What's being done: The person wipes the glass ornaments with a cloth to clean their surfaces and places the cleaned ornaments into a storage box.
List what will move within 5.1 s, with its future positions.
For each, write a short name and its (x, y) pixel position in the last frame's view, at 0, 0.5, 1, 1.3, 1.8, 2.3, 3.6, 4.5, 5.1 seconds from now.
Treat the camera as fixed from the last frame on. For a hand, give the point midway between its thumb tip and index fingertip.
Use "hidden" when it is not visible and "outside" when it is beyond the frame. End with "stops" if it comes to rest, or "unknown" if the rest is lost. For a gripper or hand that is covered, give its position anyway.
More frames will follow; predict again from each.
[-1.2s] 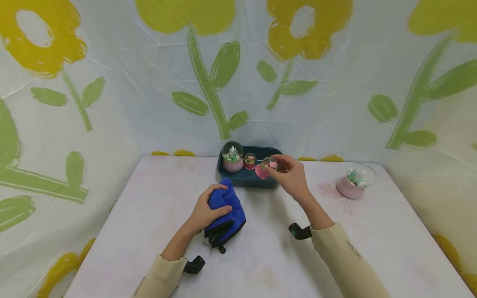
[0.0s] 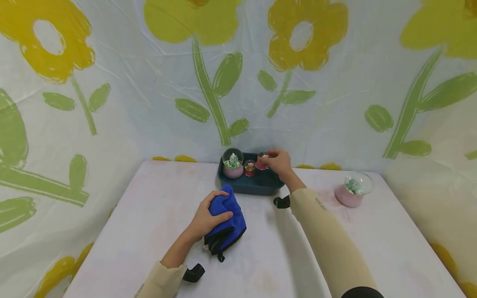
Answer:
blue cloth with black trim: (225, 221) (226, 222) (226, 223) (229, 225) (229, 225) (231, 228) (234, 231) stops
left hand: (237, 203) (238, 204) (239, 205) (241, 207) (243, 206) (246, 208) (250, 213) stops
right hand: (271, 156) (273, 160) (272, 161) (271, 162) (269, 164) (270, 164) (360, 169) (363, 190) (357, 188)

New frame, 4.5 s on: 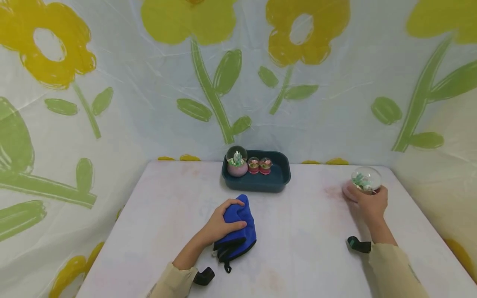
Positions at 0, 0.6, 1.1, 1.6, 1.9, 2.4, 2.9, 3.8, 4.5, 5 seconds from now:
blue cloth with black trim: (236, 231) (235, 231) (240, 223) (241, 214) (238, 211) (237, 209) (241, 208) (235, 212) (232, 224) (231, 216)
large snow globe with pale pink base: (362, 184) (358, 183) (342, 175) (287, 190) (268, 199) (258, 204) (260, 202) (259, 209) (251, 216) (251, 211)
left hand: (252, 214) (252, 211) (254, 204) (253, 197) (251, 195) (256, 199) (261, 200) (254, 196) (249, 210) (253, 211)
right hand: (372, 187) (365, 185) (349, 174) (297, 192) (278, 202) (266, 209) (270, 206) (269, 212) (263, 215) (264, 212)

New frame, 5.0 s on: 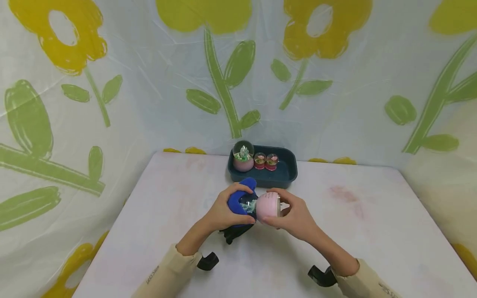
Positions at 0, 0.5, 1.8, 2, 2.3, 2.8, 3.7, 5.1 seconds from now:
left hand: (262, 206) (260, 201) (251, 200) (251, 202) (247, 198) (245, 197) (247, 194) (253, 202)
right hand: (272, 207) (269, 209) (271, 218) (269, 214) (269, 217) (265, 214) (265, 214) (273, 200)

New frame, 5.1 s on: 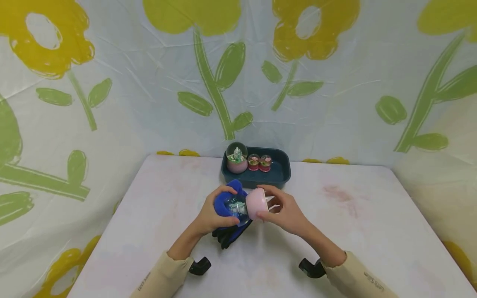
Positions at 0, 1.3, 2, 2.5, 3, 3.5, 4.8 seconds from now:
blue cloth with black trim: (231, 214) (233, 214) (234, 214) (233, 216) (229, 212) (224, 210) (221, 209)
left hand: (245, 205) (247, 190) (249, 193) (246, 197) (246, 197) (238, 192) (236, 194)
right hand: (264, 202) (264, 210) (265, 203) (264, 204) (260, 217) (262, 201) (260, 204)

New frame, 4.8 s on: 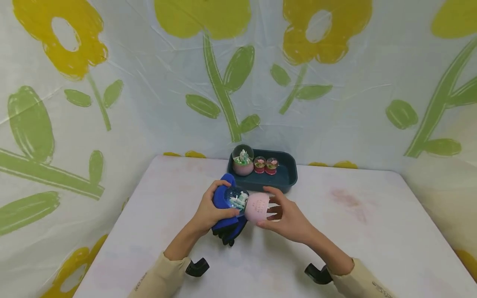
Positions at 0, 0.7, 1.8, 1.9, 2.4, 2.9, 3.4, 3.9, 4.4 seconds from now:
blue cloth with black trim: (227, 211) (229, 212) (235, 217) (235, 217) (232, 217) (231, 209) (236, 213) (236, 215) (238, 211)
large snow globe with pale pink base: (247, 205) (248, 208) (252, 209) (251, 208) (251, 210) (256, 217) (258, 203) (254, 206) (262, 201)
left hand: (242, 197) (242, 199) (246, 195) (245, 194) (250, 205) (243, 193) (244, 189) (247, 191) (250, 189)
right hand: (267, 207) (265, 208) (270, 209) (269, 210) (265, 213) (271, 217) (275, 209) (262, 203) (268, 196)

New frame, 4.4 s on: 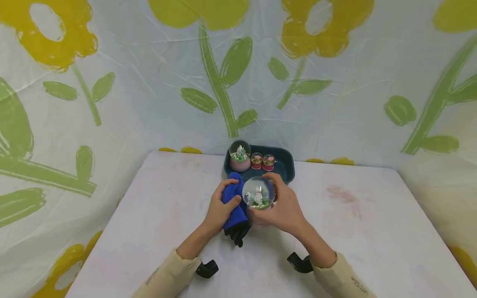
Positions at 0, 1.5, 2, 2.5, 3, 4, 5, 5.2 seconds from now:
large snow globe with pale pink base: (259, 199) (261, 208) (256, 212) (250, 210) (251, 213) (264, 208) (259, 211) (260, 211)
left hand: (247, 187) (256, 198) (254, 203) (246, 202) (248, 205) (260, 205) (257, 202) (256, 203)
right hand: (265, 193) (270, 208) (263, 211) (258, 216) (259, 212) (270, 208) (269, 214) (271, 209)

